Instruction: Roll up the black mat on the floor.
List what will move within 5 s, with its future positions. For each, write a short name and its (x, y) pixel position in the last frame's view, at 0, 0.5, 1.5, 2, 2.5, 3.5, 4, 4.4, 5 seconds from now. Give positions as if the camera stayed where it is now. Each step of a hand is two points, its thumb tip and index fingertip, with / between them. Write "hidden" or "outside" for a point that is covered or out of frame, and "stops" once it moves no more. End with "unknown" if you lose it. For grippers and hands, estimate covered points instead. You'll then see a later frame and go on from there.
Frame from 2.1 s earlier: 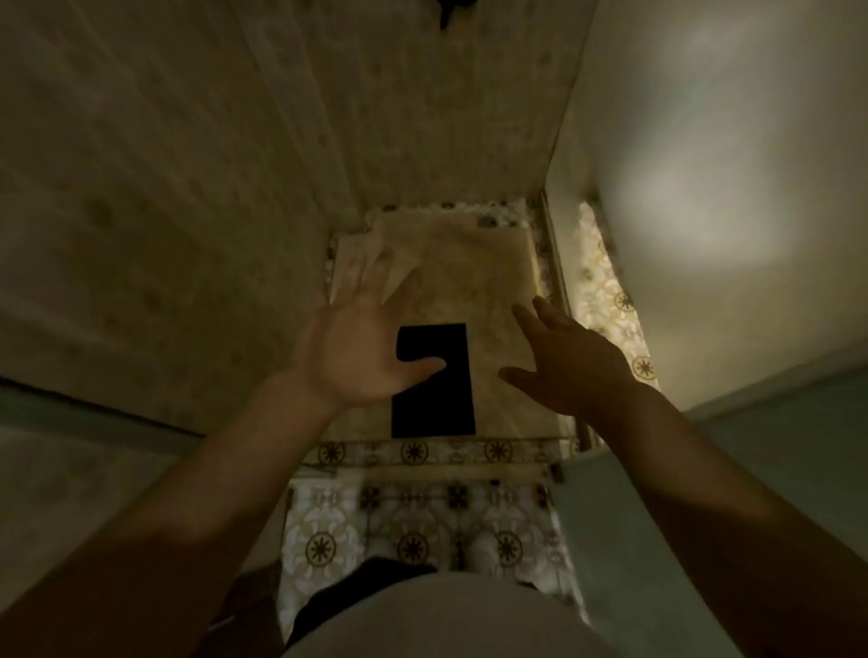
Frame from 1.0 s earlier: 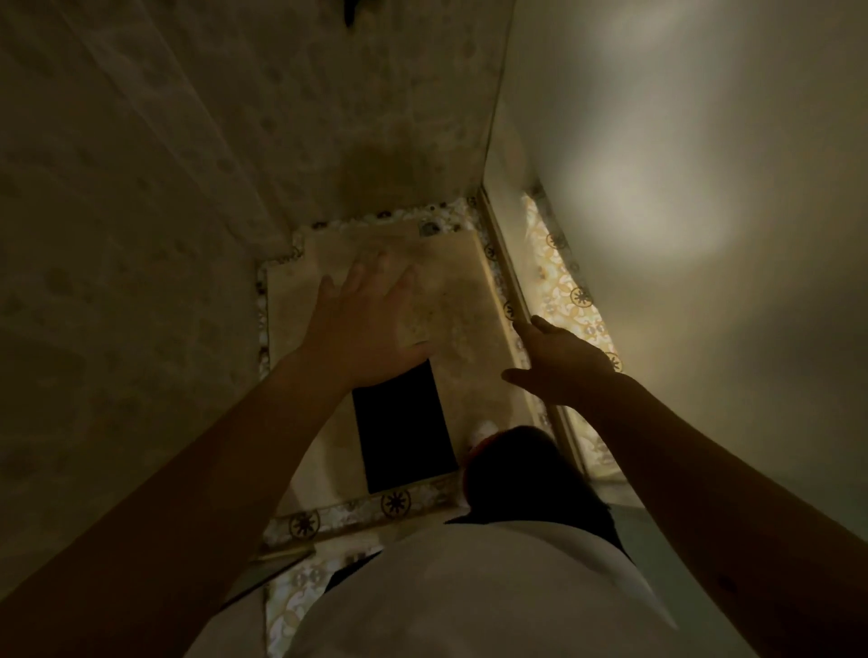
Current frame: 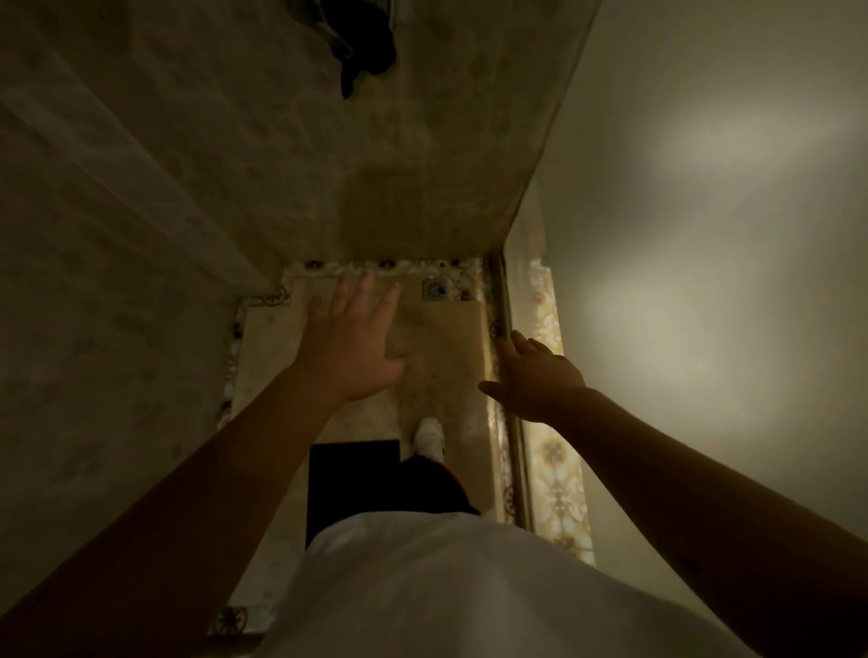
black rubber mat: (355, 495) (355, 495) (355, 495) (355, 495) (355, 495) (356, 525) (355, 530) stops
left hand: (420, 354)/(392, 280) (358, 209)/(321, 159) (228, 375)/(163, 445) (257, 458)/(248, 554) (311, 436)/(333, 489) (376, 443)/(376, 462) (379, 459)/(372, 465) stops
right hand: (479, 383)/(497, 333) (421, 248)/(424, 210) (253, 334)/(205, 352) (242, 404)/(215, 455) (283, 427)/(277, 470) (336, 446)/(339, 463) (336, 458)/(335, 464) (334, 464)/(334, 467) (327, 461)/(331, 465)

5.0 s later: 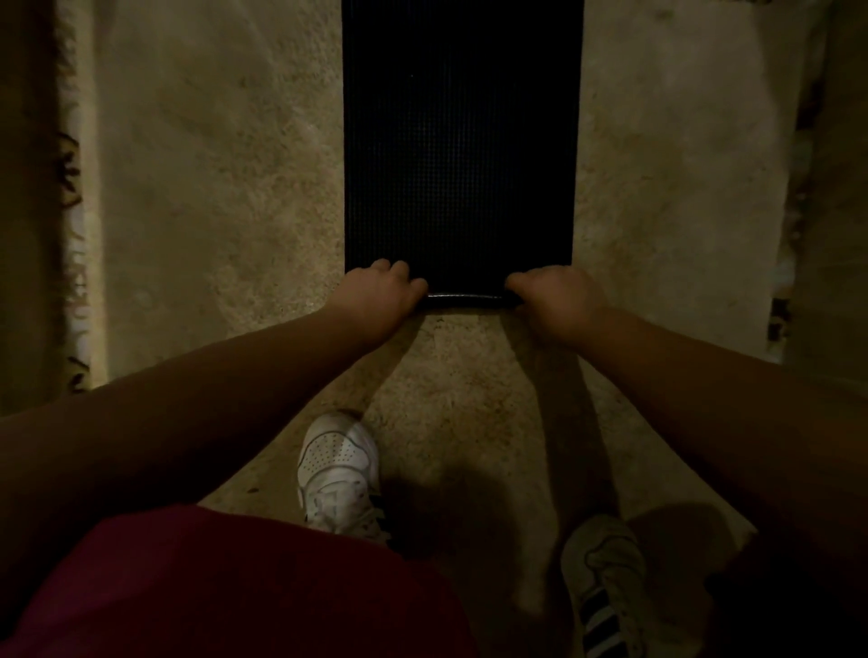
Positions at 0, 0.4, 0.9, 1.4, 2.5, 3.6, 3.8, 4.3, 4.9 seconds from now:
black rubber mat: (461, 149) (461, 140) (462, 146) (460, 139) (460, 167) (462, 165) (463, 165) (461, 161) (453, 191)
left hand: (398, 298)/(408, 281) (406, 279)/(408, 268) (397, 274)/(432, 254) (428, 296)/(422, 230) (403, 295)/(404, 280) (420, 274)/(417, 248) (419, 275)/(420, 250) (417, 262)/(412, 239) (437, 288)/(421, 257)
right hand: (527, 305)/(517, 293) (524, 288)/(506, 269) (521, 276)/(511, 261) (527, 268)/(514, 249) (513, 308)/(514, 270) (514, 304)/(515, 270) (512, 296)/(515, 270) (524, 276)/(512, 242) (512, 289)/(505, 262)

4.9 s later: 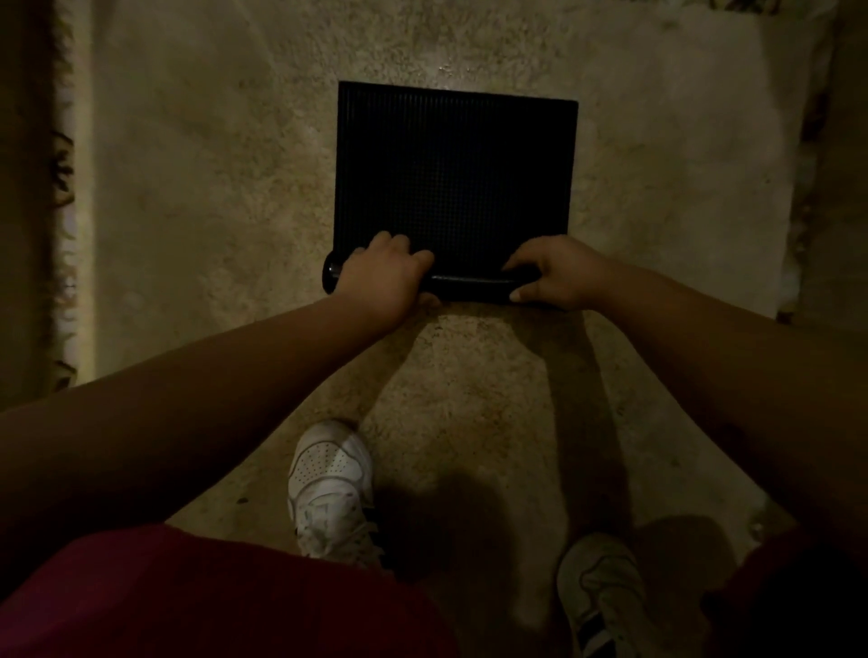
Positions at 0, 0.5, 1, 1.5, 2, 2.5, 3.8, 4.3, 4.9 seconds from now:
black rubber mat: (453, 197) (453, 191) (453, 206) (445, 207) (449, 223) (449, 217) (438, 267) (438, 262) (438, 257)
left hand: (435, 296)/(419, 263) (434, 278)/(436, 235) (423, 282)/(422, 253) (414, 274)/(420, 236) (416, 279)/(416, 249) (418, 280)/(434, 217) (419, 313)/(411, 263) (415, 300)/(415, 236) (413, 282)/(416, 220)
right hand: (511, 297)/(504, 270) (510, 286)/(514, 254) (495, 314)/(503, 251) (502, 285)/(491, 240) (502, 289)/(496, 257) (489, 278)/(497, 236) (507, 329)/(502, 257) (513, 293)/(511, 250) (531, 286)/(527, 236)

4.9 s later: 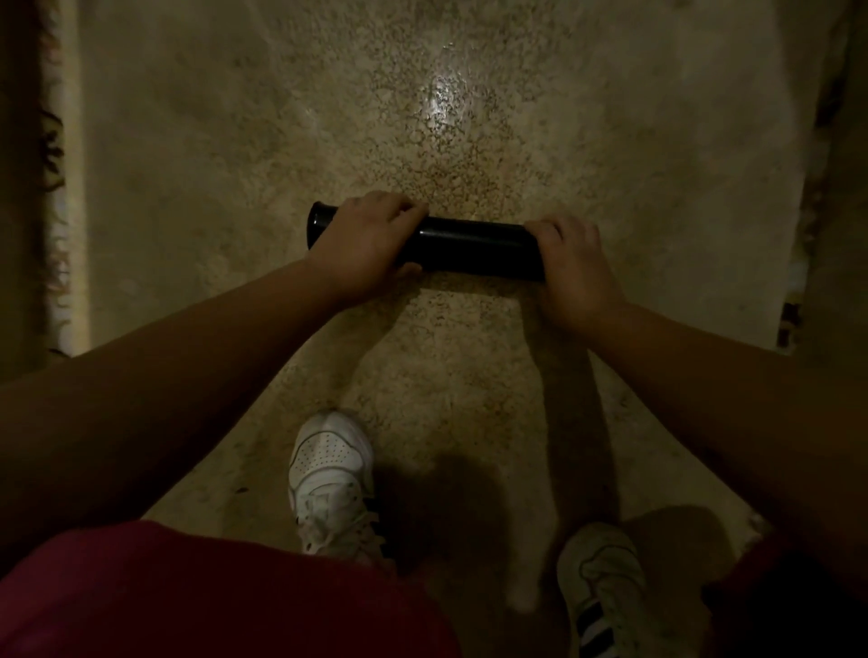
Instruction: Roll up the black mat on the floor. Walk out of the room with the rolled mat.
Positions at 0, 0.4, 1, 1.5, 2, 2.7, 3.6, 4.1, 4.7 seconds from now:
black rubber mat: (441, 244) (433, 220) (446, 199) (446, 207) (441, 199) (524, 102) hidden hidden hidden
left hand: (416, 270)/(418, 207) (363, 231)/(363, 185) (363, 224)/(364, 158) (338, 229)/(351, 155) (313, 191)/(315, 162) (121, 45)/outside unknown
right hand: (536, 275)/(532, 224) (535, 266)/(534, 201) (546, 248)/(559, 182) (545, 243)/(551, 210) (565, 201)/(564, 172) (855, 130)/(821, 98) unknown

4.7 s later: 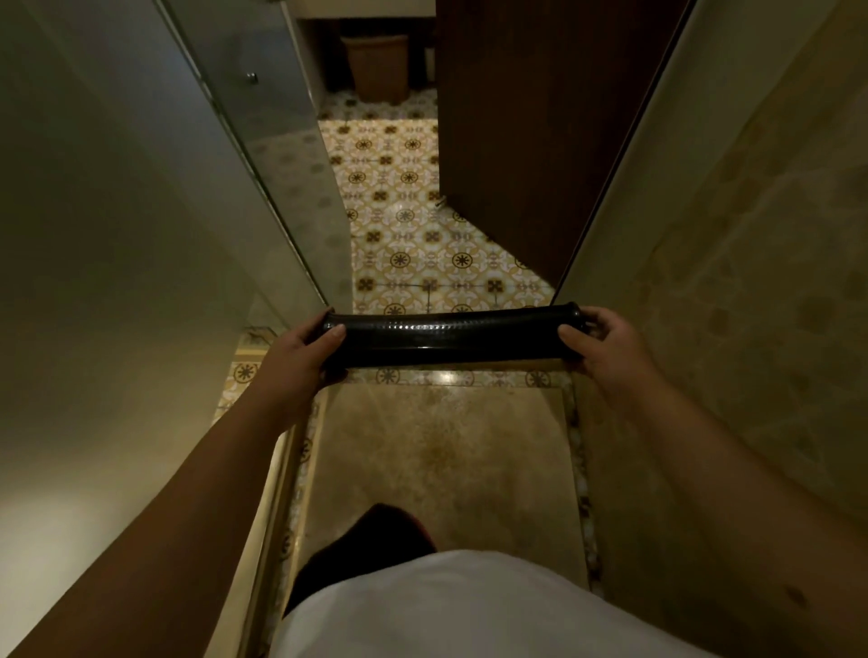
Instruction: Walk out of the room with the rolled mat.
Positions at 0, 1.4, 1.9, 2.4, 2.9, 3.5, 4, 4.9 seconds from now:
black rubber mat: (452, 338) (423, 134) (426, 89) (404, 42) (402, 24) (407, 5) (372, 5) (335, 3)
left hand: (339, 329)/(337, 308) (350, 126)/(344, 125) (363, 81)/(361, 80) (350, 33)/(347, 34) (352, 16)/(347, 18) outside/(353, 4) (327, 5)/(321, 11) (296, 6)/(292, 14)
right hand: (558, 326)/(568, 309) (488, 126)/(494, 114) (487, 79)/(492, 73) (456, 38)/(463, 27) (451, 18)/(456, 8) outside outside outside

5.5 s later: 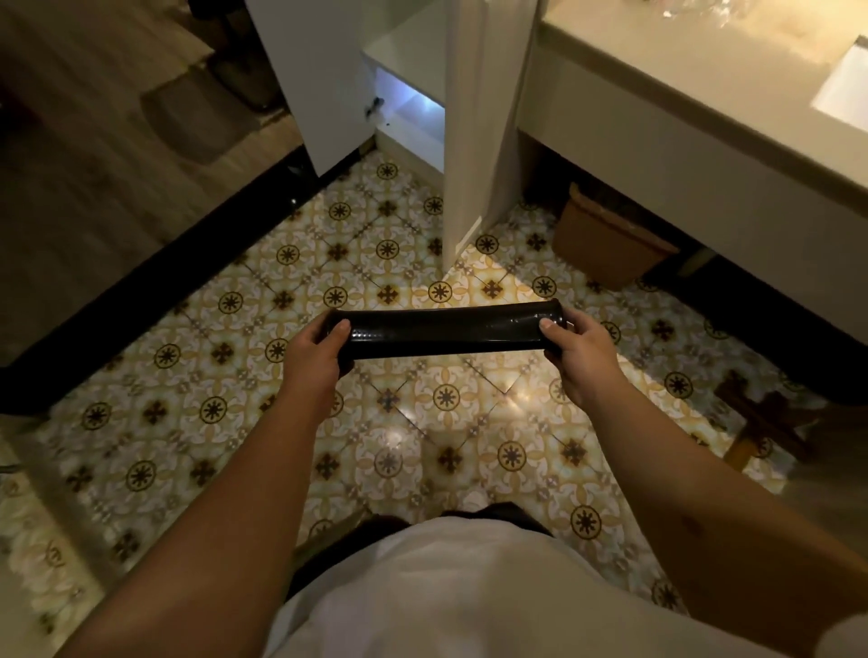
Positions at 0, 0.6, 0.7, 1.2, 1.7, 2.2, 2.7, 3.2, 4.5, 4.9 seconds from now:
black rubber mat: (446, 331) (363, 224) (344, 212) (269, 182) (247, 150) (195, 131) (162, 88) (207, 6) outside outside
left hand: (343, 323)/(335, 309) (269, 233)/(259, 224) (249, 228)/(238, 217) (184, 228)/(165, 230) (167, 199)/(146, 204) (108, 169)/(87, 172) (73, 111)/(54, 107) (123, 9)/(117, 4) outside outside
right hand: (541, 323)/(545, 305) (445, 201)/(446, 184) (422, 185)/(422, 169) (330, 133)/(327, 123) (304, 99)/(299, 87) (261, 89)/(257, 78) (233, 56)/(231, 51) outside (365, 6)/outside (393, 6)/outside

